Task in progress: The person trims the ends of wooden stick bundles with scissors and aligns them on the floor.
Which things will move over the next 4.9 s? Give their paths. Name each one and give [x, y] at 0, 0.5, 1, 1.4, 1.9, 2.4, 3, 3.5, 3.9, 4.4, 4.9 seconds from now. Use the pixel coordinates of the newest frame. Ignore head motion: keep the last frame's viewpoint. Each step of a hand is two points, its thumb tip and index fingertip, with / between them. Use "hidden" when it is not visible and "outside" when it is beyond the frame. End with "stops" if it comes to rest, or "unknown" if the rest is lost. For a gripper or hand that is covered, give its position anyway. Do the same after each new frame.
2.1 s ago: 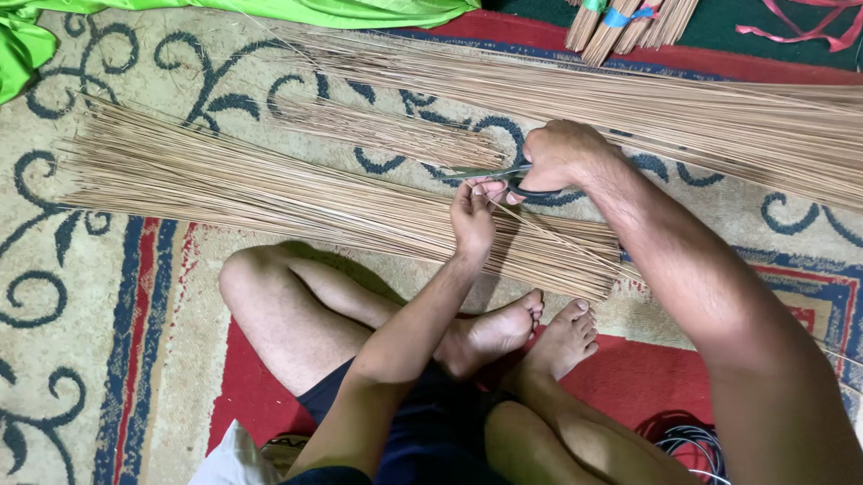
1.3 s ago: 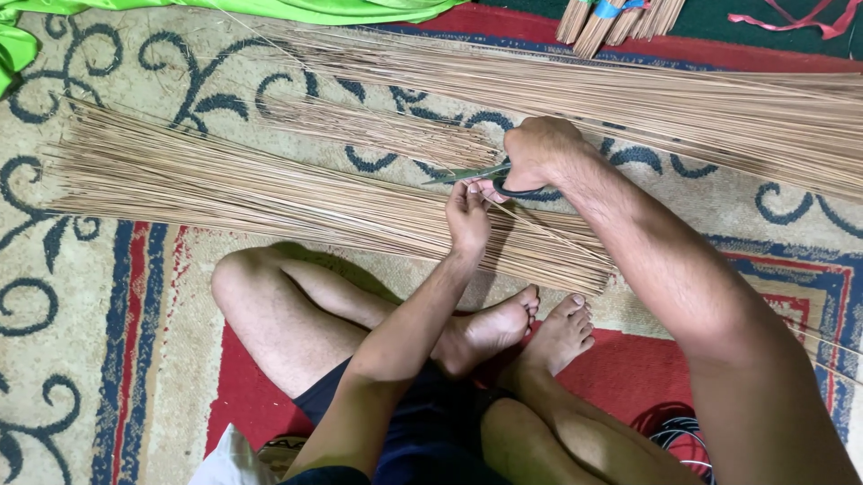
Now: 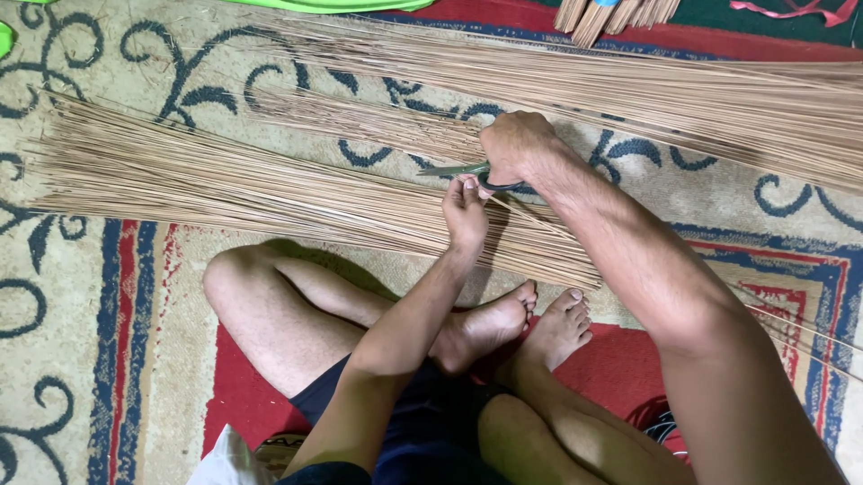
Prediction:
black-handled scissors: [477, 171] [555, 148] [568, 154] stops
pair of long thin wooden sticks: [634, 263] [632, 257] [641, 262] [628, 255] [627, 254] [608, 243] [514, 221] [422, 199] [391, 192] [378, 201] [365, 205]
left hand: [467, 180]/[477, 175] [451, 173]/[459, 159] [445, 170]/[453, 157] [383, 165]/[386, 152] [487, 228]/[504, 215] [447, 221]/[450, 210] [439, 218]/[438, 215] [487, 221]/[478, 219] [497, 221]/[504, 218] [486, 215]/[494, 216] [482, 228]/[482, 228]
right hand: [491, 182]/[503, 160] [577, 177]/[577, 164] [533, 213]/[525, 217] [534, 223]/[531, 231] [526, 231]/[512, 231] [561, 237]/[546, 225] [579, 239]/[576, 235] [575, 238]/[569, 234] [587, 238]/[583, 240] [637, 246]/[626, 248] [617, 248]/[618, 240]

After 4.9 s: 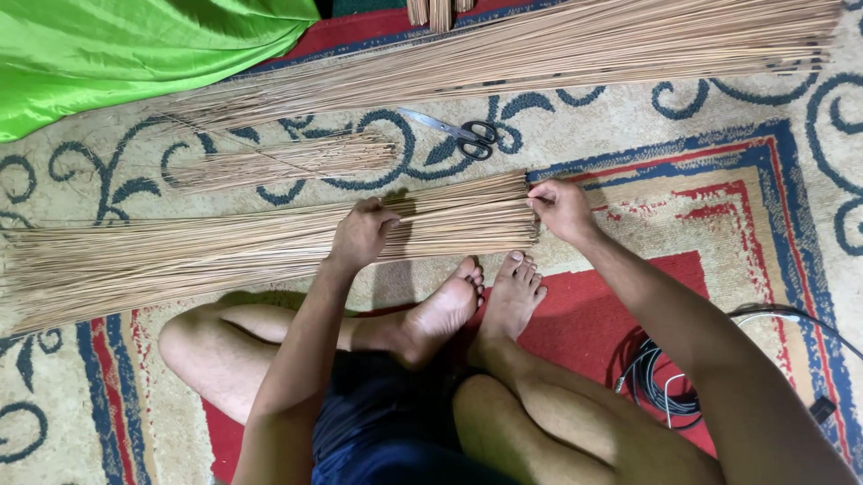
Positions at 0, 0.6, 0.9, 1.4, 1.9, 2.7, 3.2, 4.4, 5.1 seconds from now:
left hand: [395, 224]/[395, 224] [397, 224]/[391, 207] [414, 224]/[399, 194] [417, 224]/[399, 191] [415, 223]/[399, 190] [414, 221]/[397, 189] [409, 219]/[396, 186] [303, 184]/[277, 130] [294, 178]/[260, 132]
right hand: [530, 202]/[526, 193] [544, 182]/[538, 186] [528, 173]/[529, 187] [542, 167]/[531, 173] [544, 161]/[534, 169] [521, 153]/[527, 173] [494, 157]/[509, 139] [299, 181]/[304, 133] [314, 172]/[310, 133]

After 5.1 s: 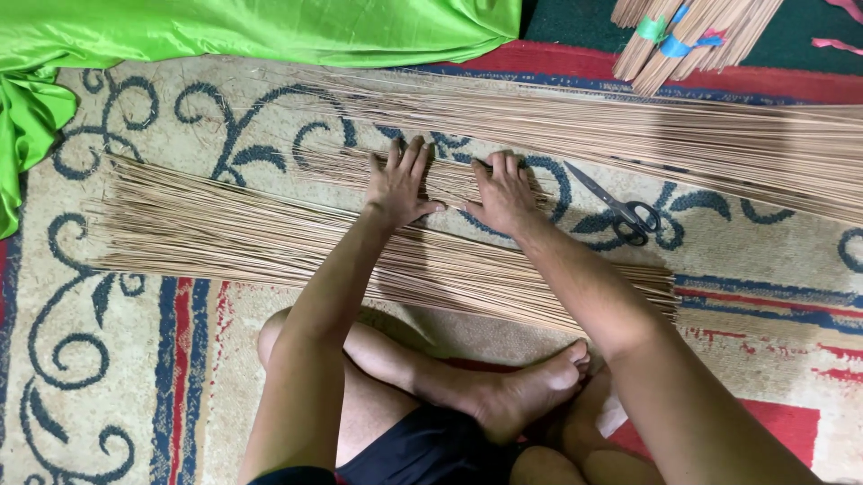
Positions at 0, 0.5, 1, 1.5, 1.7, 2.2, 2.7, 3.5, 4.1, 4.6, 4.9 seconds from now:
pair of long thin wooden sticks: hidden hidden hidden hidden hidden [650, 166] [605, 233] [574, 281] [482, 255] [462, 265] [438, 271]
left hand: [448, 211]/[425, 148] [493, 198]/[476, 141] [486, 140]/[488, 136] [482, 126]/[494, 124] [490, 123]/[498, 111] [564, 162]/[560, 161] [538, 237]/[538, 235] [572, 291]/[566, 286] [487, 258]/[483, 255] [586, 287]/[588, 288] [581, 274]/[576, 278]
right hand: [466, 207]/[475, 164] [521, 165]/[523, 148] [563, 145]/[570, 139] [574, 143]/[579, 131] [581, 136]/[587, 127] [575, 167]/[579, 166] [637, 245]/[637, 245] [624, 298]/[617, 296] [685, 294]/[679, 288] [641, 294]/[635, 291] [711, 304]/[704, 297]

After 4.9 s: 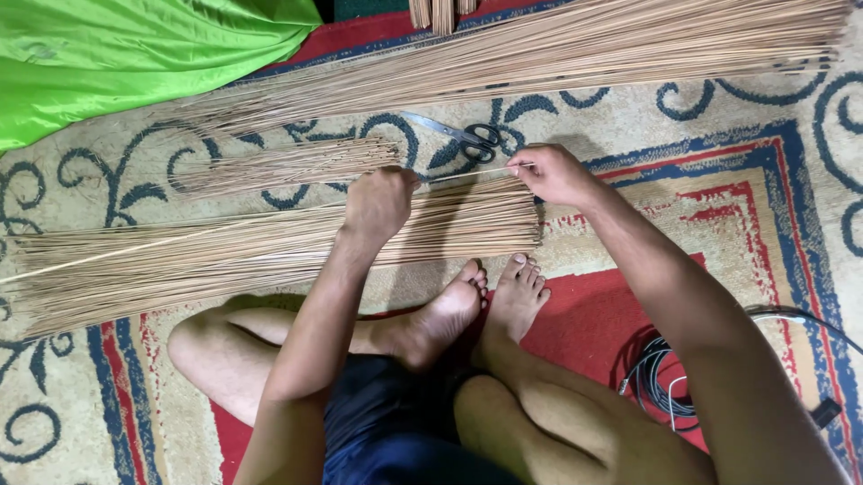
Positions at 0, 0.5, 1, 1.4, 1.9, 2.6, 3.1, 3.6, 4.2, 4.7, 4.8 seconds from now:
pair of long thin wooden sticks: [263, 222] [268, 211] [270, 225] [273, 225] [293, 212] [295, 218] [295, 219] [297, 219] [292, 221] [287, 220] [285, 220]
left hand: [406, 193]/[406, 198] [422, 199]/[420, 199] [415, 208]/[417, 207] [415, 210]/[416, 210] [405, 186]/[409, 184] [415, 165]/[421, 171] [413, 171]/[421, 179] [413, 174]/[420, 185] stops
right hand: [515, 179]/[509, 176] [521, 188]/[519, 188] [514, 199]/[511, 194] [515, 201]/[516, 199] [538, 154]/[533, 140] [548, 115]/[565, 88] [547, 116]/[565, 89] [552, 112]/[573, 87] [558, 113]/[581, 91] [555, 121]/[567, 104] [555, 122]/[568, 109]

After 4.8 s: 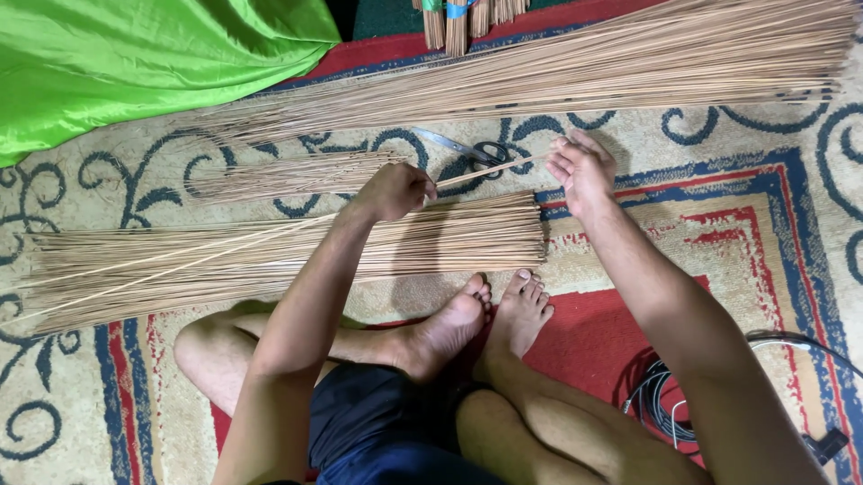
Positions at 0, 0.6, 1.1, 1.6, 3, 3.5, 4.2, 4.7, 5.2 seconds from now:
pair of long thin wooden sticks: [297, 226] [321, 229] [352, 216] [433, 208] [553, 205] [551, 215] [568, 244] [591, 245] [584, 248]
left hand: [428, 188]/[434, 201] [440, 211]/[445, 216] [399, 219]/[409, 220] [400, 220]/[406, 220] [413, 224]/[424, 220] [426, 224]/[434, 226] [411, 227]/[419, 226] [399, 210]/[396, 191] [384, 198]/[382, 183]
right hand: [561, 141]/[574, 129] [475, 210]/[466, 209] [494, 210]/[490, 208] [500, 209]/[495, 208] [488, 220]/[482, 219] [471, 223]/[463, 223] [442, 226]/[440, 234] [443, 218]/[441, 228] [428, 213]/[427, 225]

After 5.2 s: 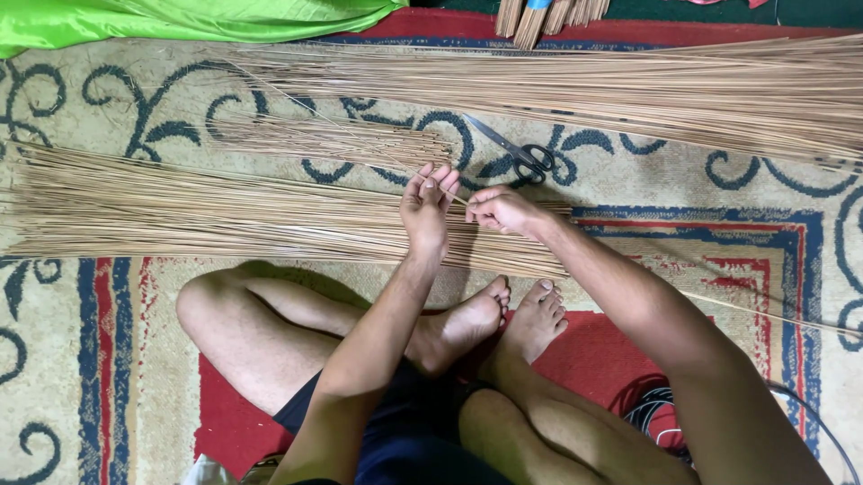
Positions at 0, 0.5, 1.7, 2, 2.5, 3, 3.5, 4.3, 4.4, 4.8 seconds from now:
black-handled scissors: [518, 152] [518, 151] [450, 179] [447, 175] [444, 175] [446, 174] [443, 176] [446, 157] [459, 149] [526, 154]
pair of long thin wooden sticks: [627, 272] [619, 265] [603, 278] [605, 284] [606, 283] [607, 284] [604, 283] [606, 276] [614, 280] [623, 281]
left hand: [429, 181]/[429, 165] [419, 196]/[417, 182] [424, 190]/[425, 176] [428, 190]/[430, 176] [429, 192]/[431, 177] [430, 192]/[430, 178] [425, 194]/[428, 182] [411, 193]/[415, 179] [406, 197]/[409, 184] [404, 200]/[407, 189]
right hand: [471, 205]/[467, 217] [529, 179]/[540, 163] [475, 199]/[501, 188] [467, 197]/[497, 178] [459, 199]/[493, 177] [457, 199]/[488, 176] [456, 196]/[477, 170] [461, 175]/[476, 154] [482, 170]/[494, 159] [545, 175]/[551, 164]

